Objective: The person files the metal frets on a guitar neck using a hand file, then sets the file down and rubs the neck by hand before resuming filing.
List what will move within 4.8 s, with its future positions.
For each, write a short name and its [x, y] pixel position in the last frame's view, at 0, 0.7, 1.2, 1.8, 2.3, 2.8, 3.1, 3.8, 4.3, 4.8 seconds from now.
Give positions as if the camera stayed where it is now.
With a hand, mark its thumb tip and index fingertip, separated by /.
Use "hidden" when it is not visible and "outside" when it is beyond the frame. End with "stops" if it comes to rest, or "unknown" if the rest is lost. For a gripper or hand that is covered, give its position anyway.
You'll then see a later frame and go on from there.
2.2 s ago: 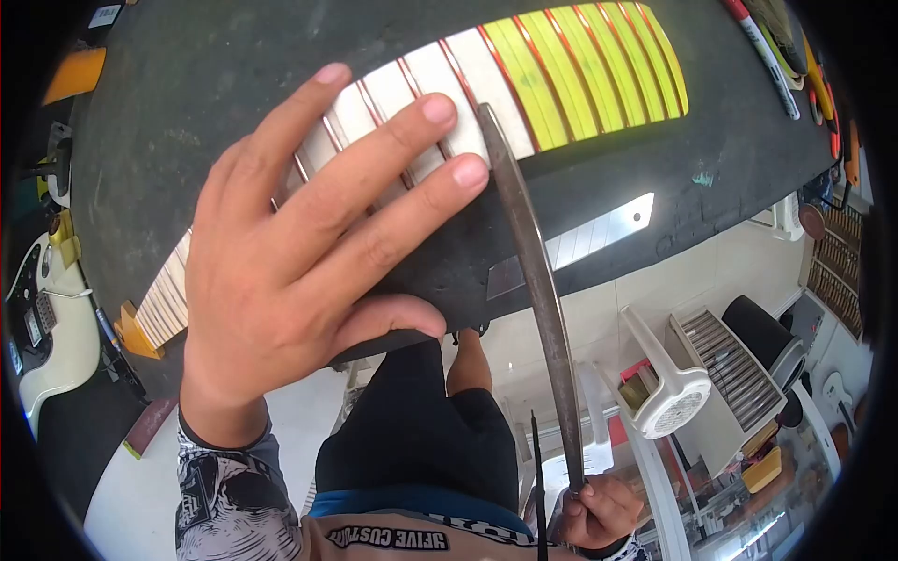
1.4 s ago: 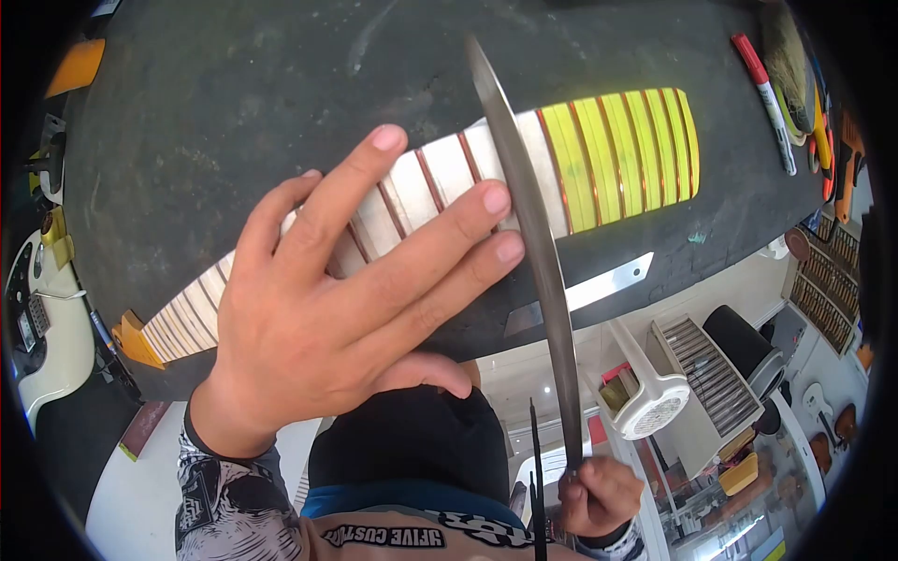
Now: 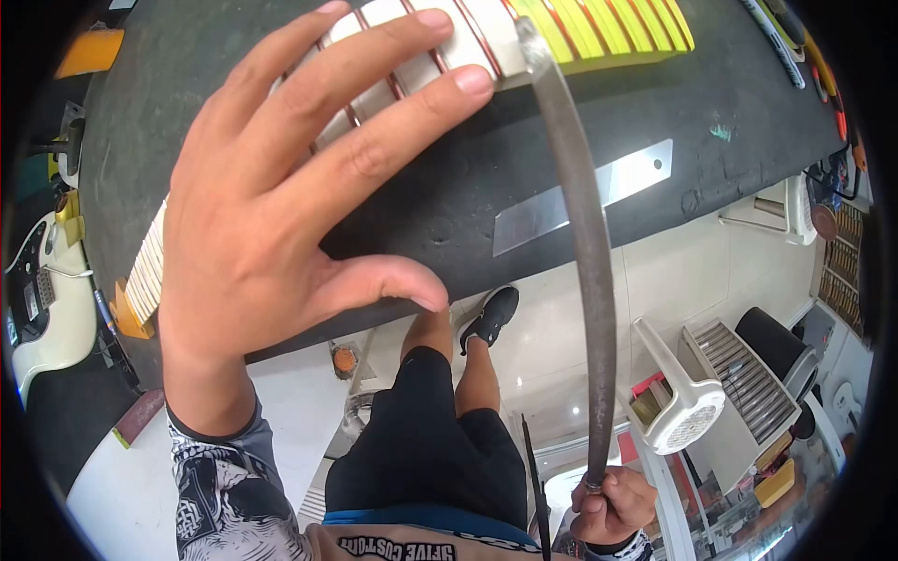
long metal hand file: [593, 266] [535, 177] [561, 257] [622, 197] [592, 263] [567, 250] [532, 136] [525, 119] [599, 232] [644, 251]
left hand: [399, 275]/[427, 82] [376, 262]/[402, 84] [430, 316]/[444, 100] [414, 298]/[442, 89] [440, 309]/[451, 93] [375, 266]/[413, 103] [378, 255]/[416, 97] [381, 259]/[414, 92] [433, 303]/[447, 91] [436, 297]/[448, 88]
right hand: [589, 494]/[606, 472] [567, 396]/[577, 338] [578, 491]/[591, 472] [604, 471]/[632, 414] [583, 510]/[602, 485] [585, 495]/[595, 473] [568, 381]/[581, 303] [568, 349]/[590, 241] [606, 489]/[619, 472] [596, 492]/[618, 466]

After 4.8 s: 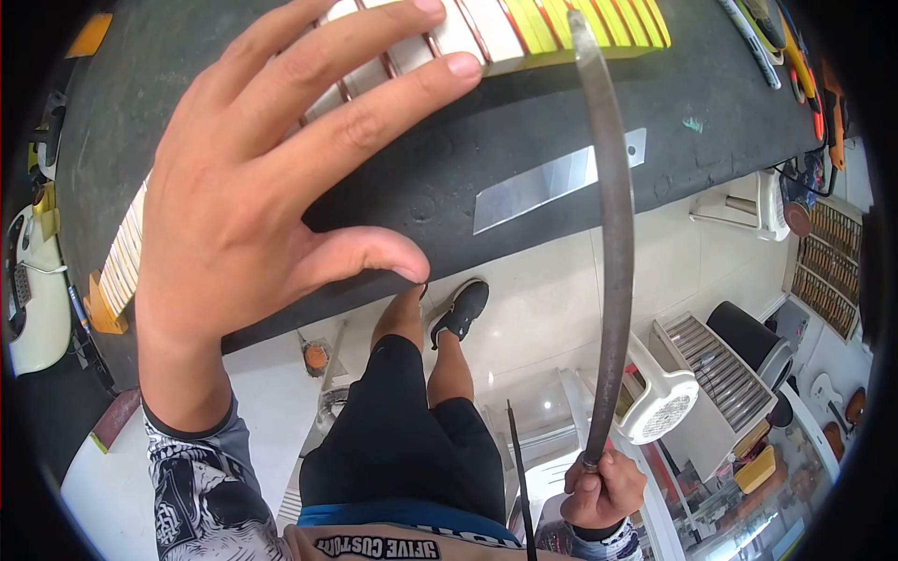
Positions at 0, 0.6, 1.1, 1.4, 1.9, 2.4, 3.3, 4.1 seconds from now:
long metal hand file: [617, 238] [528, 238] [520, 143] [538, 225] [619, 179] [555, 240] [529, 131] [681, 138]
left hand: [420, 275]/[438, 72] [419, 286]/[432, 70] [423, 282]/[439, 67] [418, 285]/[436, 68] [420, 282]/[440, 68] [420, 282]/[441, 74] [418, 278]/[441, 76] [393, 239]/[431, 65]
right hand: [580, 476]/[601, 448] [560, 461]/[569, 446] [555, 353]/[573, 279] [561, 459]/[571, 437] [590, 422]/[616, 378] [578, 472]/[591, 452] [563, 349]/[579, 272] [608, 407]/[647, 353]

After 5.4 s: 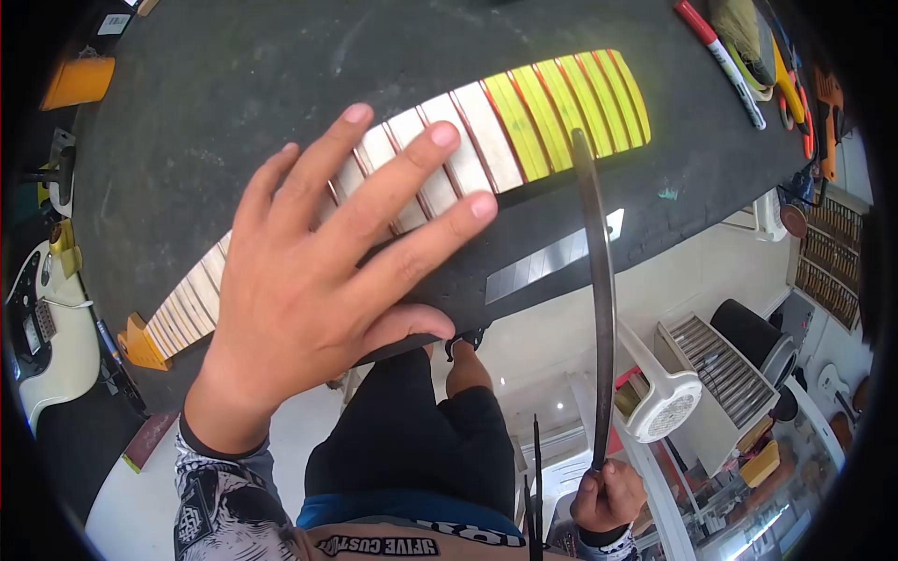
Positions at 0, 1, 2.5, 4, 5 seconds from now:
long metal hand file: [603, 295] [578, 291] [560, 198] [594, 316] [631, 295]
left hand: [440, 328]/[464, 202] [454, 314]/[479, 174] [454, 311]/[492, 189] [463, 320]/[483, 197] [449, 307]/[486, 181]
right hand: [589, 476]/[609, 459] [593, 476]/[604, 459] [572, 394]/[588, 354] [582, 482]/[596, 463] [599, 476]/[617, 460]

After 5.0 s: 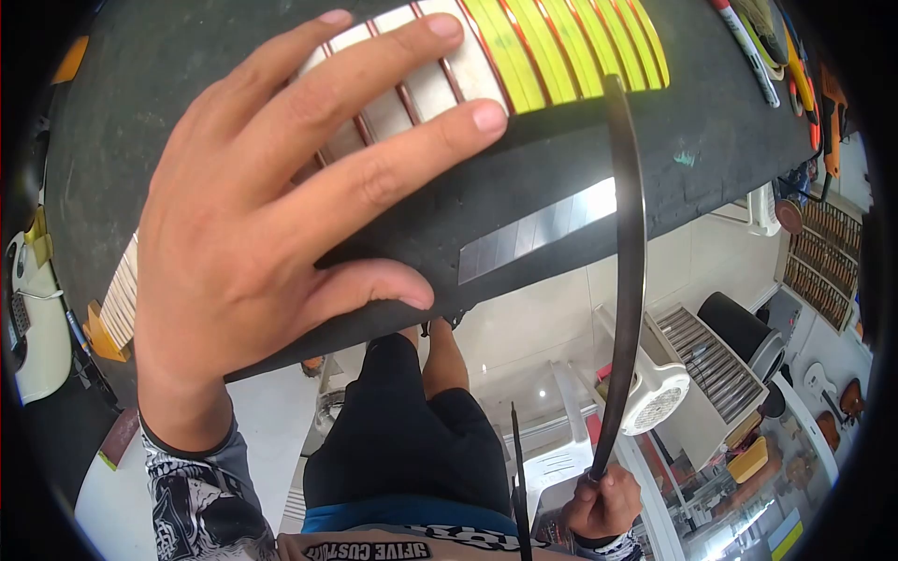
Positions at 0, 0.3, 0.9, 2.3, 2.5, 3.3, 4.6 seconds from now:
long metal hand file: [630, 280] [580, 262] [565, 226] [568, 309] [592, 271] [571, 243] [589, 181]
left hand: [410, 287]/[459, 116] [392, 272]/[446, 109] [409, 287]/[457, 118] unknown
right hand: [591, 482]/[614, 469] [582, 477]/[598, 462] [569, 452]/[584, 430] [563, 478]/[578, 466] [568, 472]/[586, 460] [575, 462]/[588, 446] [586, 351]/[620, 291]

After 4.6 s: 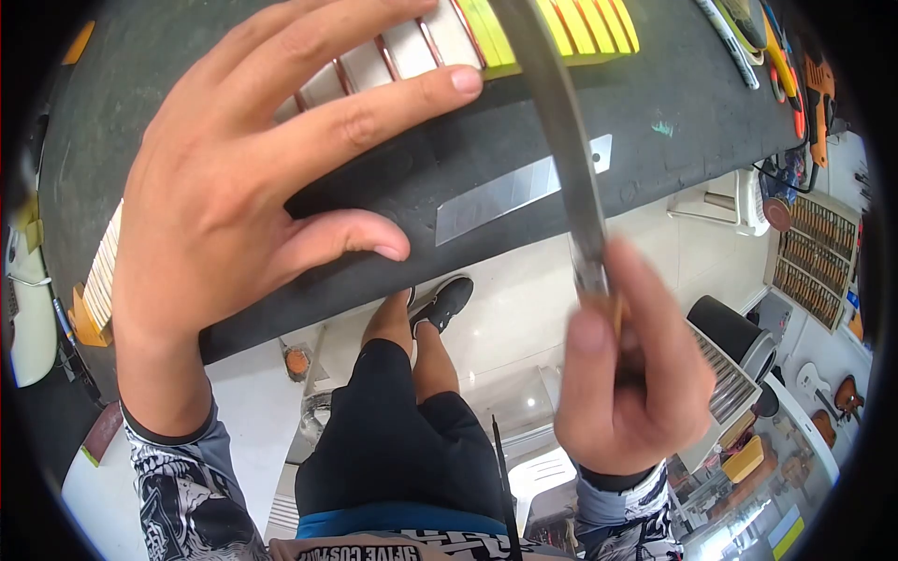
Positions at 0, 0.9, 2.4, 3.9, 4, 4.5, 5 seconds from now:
long metal hand file: [564, 133] [545, 247] [581, 223] [571, 209] [557, 236] [541, 259] [526, 135]
left hand: [395, 255]/[439, 80] [389, 252]/[440, 83] [395, 261]/[434, 81] [399, 260]/[441, 82] [390, 244]/[441, 76] [379, 239]/[436, 80] [377, 258]/[426, 94]
right hand: [572, 312]/[604, 239] [563, 460]/[578, 444] [574, 454]/[592, 434] [570, 449]/[589, 433] [567, 463]/[583, 447] [568, 467]/[581, 449] [555, 392]/[574, 332]

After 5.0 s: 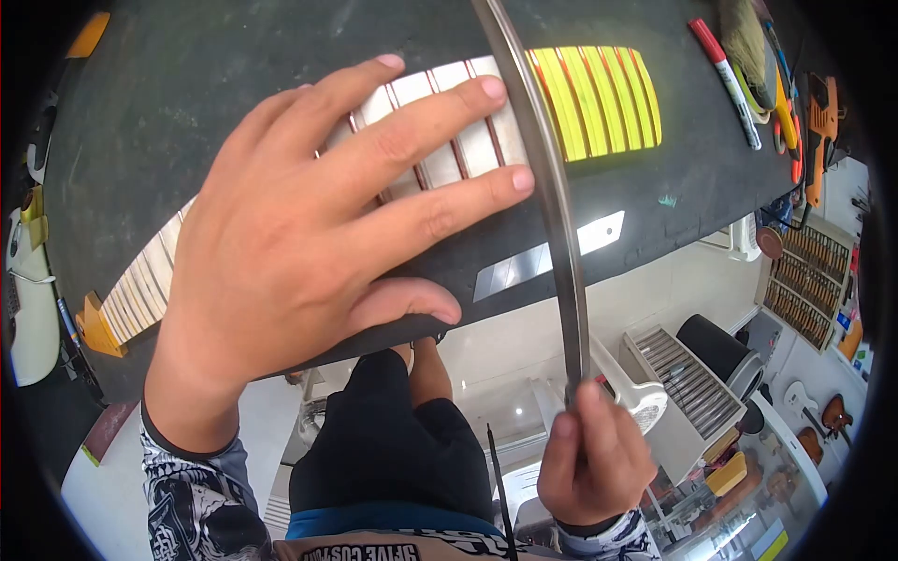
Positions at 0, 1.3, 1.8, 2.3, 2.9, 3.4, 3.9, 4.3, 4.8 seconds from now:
long metal hand file: [554, 203] [573, 272] [659, 218] [567, 282] [550, 307] [552, 247] [564, 209] [554, 304] [529, 301]
left hand: [434, 317]/[487, 182] [409, 285]/[461, 181] [449, 299]/[498, 172] [444, 301]/[493, 163] [438, 312]/[494, 175] [441, 315]/[497, 175] [440, 315]/[495, 172] [444, 312]/[495, 172] [447, 315]/[494, 170]
right hand: [561, 416]/[582, 375] [564, 474]/[578, 454] [583, 454]/[606, 434] [569, 476]/[586, 460] [562, 490]/[577, 473] [569, 465]/[582, 441] [573, 426]/[593, 392] [567, 492]/[583, 472] [559, 487]/[570, 471]

